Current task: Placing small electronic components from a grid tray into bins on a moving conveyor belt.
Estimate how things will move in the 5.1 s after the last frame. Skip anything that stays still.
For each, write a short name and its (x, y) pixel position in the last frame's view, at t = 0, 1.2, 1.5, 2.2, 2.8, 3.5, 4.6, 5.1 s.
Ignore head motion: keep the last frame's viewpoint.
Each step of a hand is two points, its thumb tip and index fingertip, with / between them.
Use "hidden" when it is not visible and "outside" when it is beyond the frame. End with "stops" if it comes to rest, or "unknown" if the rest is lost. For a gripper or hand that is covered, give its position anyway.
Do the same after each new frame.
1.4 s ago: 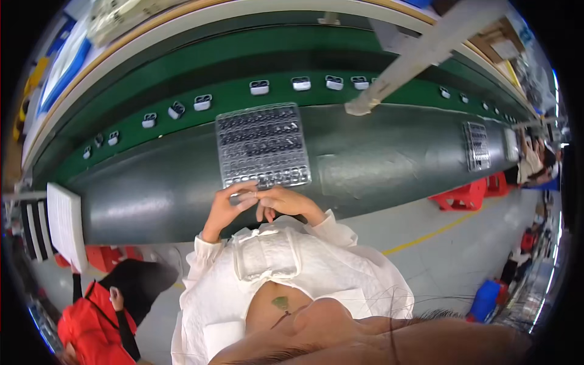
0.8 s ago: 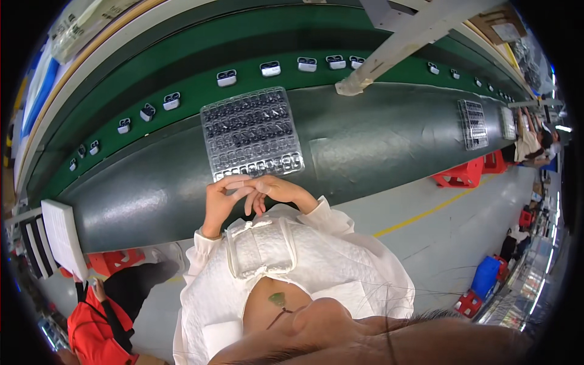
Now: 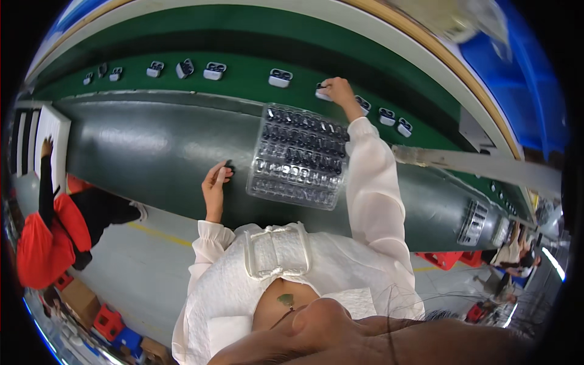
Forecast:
white earbud charging case: (324, 91) (198, 74) stops
right hand: (319, 91)/(322, 86) (280, 157)/(287, 151) (281, 159)/(287, 155) (297, 76)/(299, 73) (309, 86)/(314, 83) (296, 81)/(298, 81) (288, 157)/(292, 154) (280, 164)/(281, 162)

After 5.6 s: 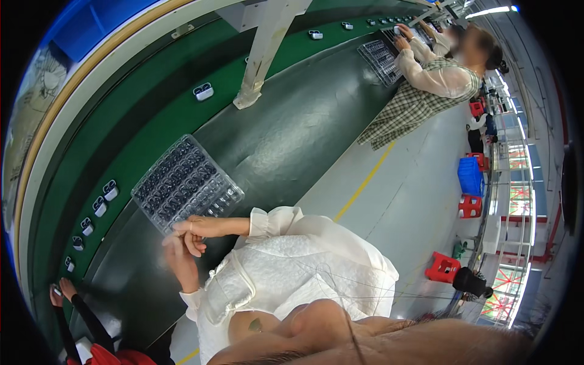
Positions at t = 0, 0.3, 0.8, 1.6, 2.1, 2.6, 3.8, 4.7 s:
left hand: (175, 235)/(184, 229) (195, 240)/(201, 237) (180, 241)/(174, 235) (190, 232)/(185, 228) (185, 233)/(179, 225) (193, 228)/(191, 228) (204, 218)/(208, 207) (166, 227)/(159, 221)
right hand: (176, 225)/(171, 246) (178, 240)/(181, 251) (174, 232)/(161, 242) (189, 211)/(170, 223) (180, 229)/(171, 210) (193, 211)/(180, 215) (195, 189)/(186, 186) (241, 147)/(237, 146)

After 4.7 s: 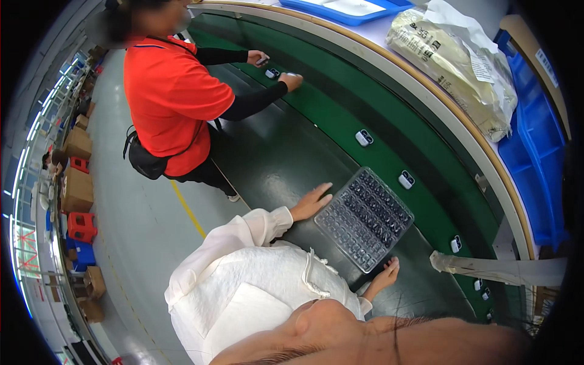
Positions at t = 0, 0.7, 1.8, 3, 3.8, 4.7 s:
left hand: (329, 195)/(330, 185) (309, 185)/(307, 167) (307, 184)/(307, 166) (299, 180)/(300, 163) (300, 177)/(300, 160) unknown
right hand: (396, 261)/(395, 256) (402, 276)/(414, 278) (401, 276)/(411, 277) (395, 279)/(406, 278) (396, 274)/(407, 274) (396, 273)/(407, 275)

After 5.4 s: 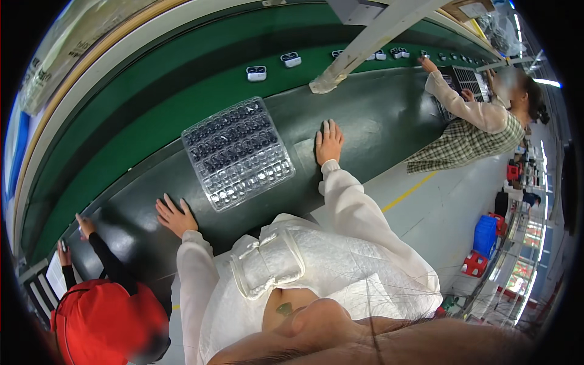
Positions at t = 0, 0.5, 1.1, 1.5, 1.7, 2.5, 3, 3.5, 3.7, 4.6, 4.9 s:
white earbud charging case: (291, 59) (291, 59) (261, 68) (242, 73) (137, 137) stops
small black earbud: hidden hidden hidden hidden hidden hidden hidden (299, 65) (301, 64) (224, 179) (225, 180)
right hand: (319, 132)/(326, 121) (313, 104)/(317, 95) (262, 66)/(266, 64) (259, 58)/(266, 62) (241, 70)/(240, 70) (205, 175)/(212, 167) (207, 175)/(215, 165) (292, 63)/(298, 60) (298, 63)/(300, 61) (220, 179)/(218, 174) (218, 186)/(224, 182)

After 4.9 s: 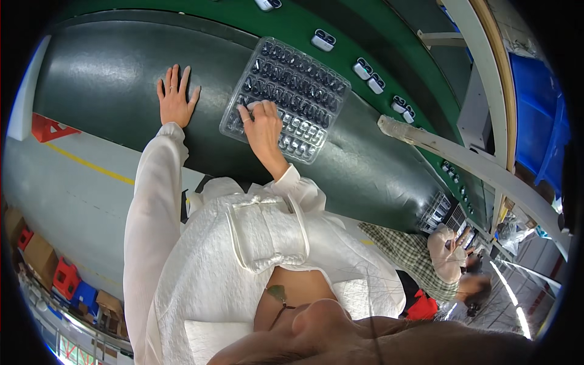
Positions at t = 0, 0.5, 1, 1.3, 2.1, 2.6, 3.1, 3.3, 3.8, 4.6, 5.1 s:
small black earbud: hidden hidden (383, 86) (371, 79) (255, 112) (249, 113) hidden hidden hidden hidden hidden
small black earbud: hidden hidden hidden hidden hidden hidden (383, 93) (374, 85) (375, 72) (254, 109) (255, 109)
right hand: (242, 109)/(251, 111) (236, 109)/(245, 109) (386, 83)/(389, 83) (370, 78)/(371, 78) (254, 113)/(258, 110) (243, 111)/(252, 112) (380, 90)/(387, 92) (371, 82)/(377, 81) (375, 68)/(377, 70) (249, 111)/(257, 112) (346, 100)/(346, 102)

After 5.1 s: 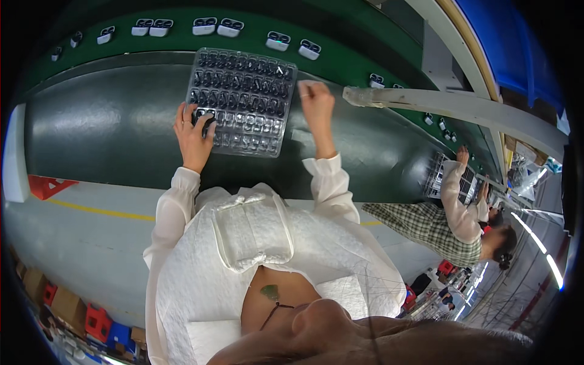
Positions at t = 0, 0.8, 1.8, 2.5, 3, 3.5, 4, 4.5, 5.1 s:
white earbud charging case: (398, 88) (398, 88) hidden (351, 68) (343, 62) (299, 50) stops
small black earbud: hidden hidden hidden (346, 66) (343, 59) (253, 105) (229, 119) stops
left hand: (213, 123)/(210, 114) (159, 114)/(141, 106) (153, 107)/(136, 100) (158, 103)/(140, 96) unknown
right hand: (302, 83)/(304, 85) (322, 94)/(324, 100) (358, 61)/(365, 63) (345, 68)/(351, 66) (345, 56)/(347, 56) (251, 109)/(253, 101) (221, 126)/(233, 124) (263, 96)/(260, 95) (360, 73)/(364, 77)

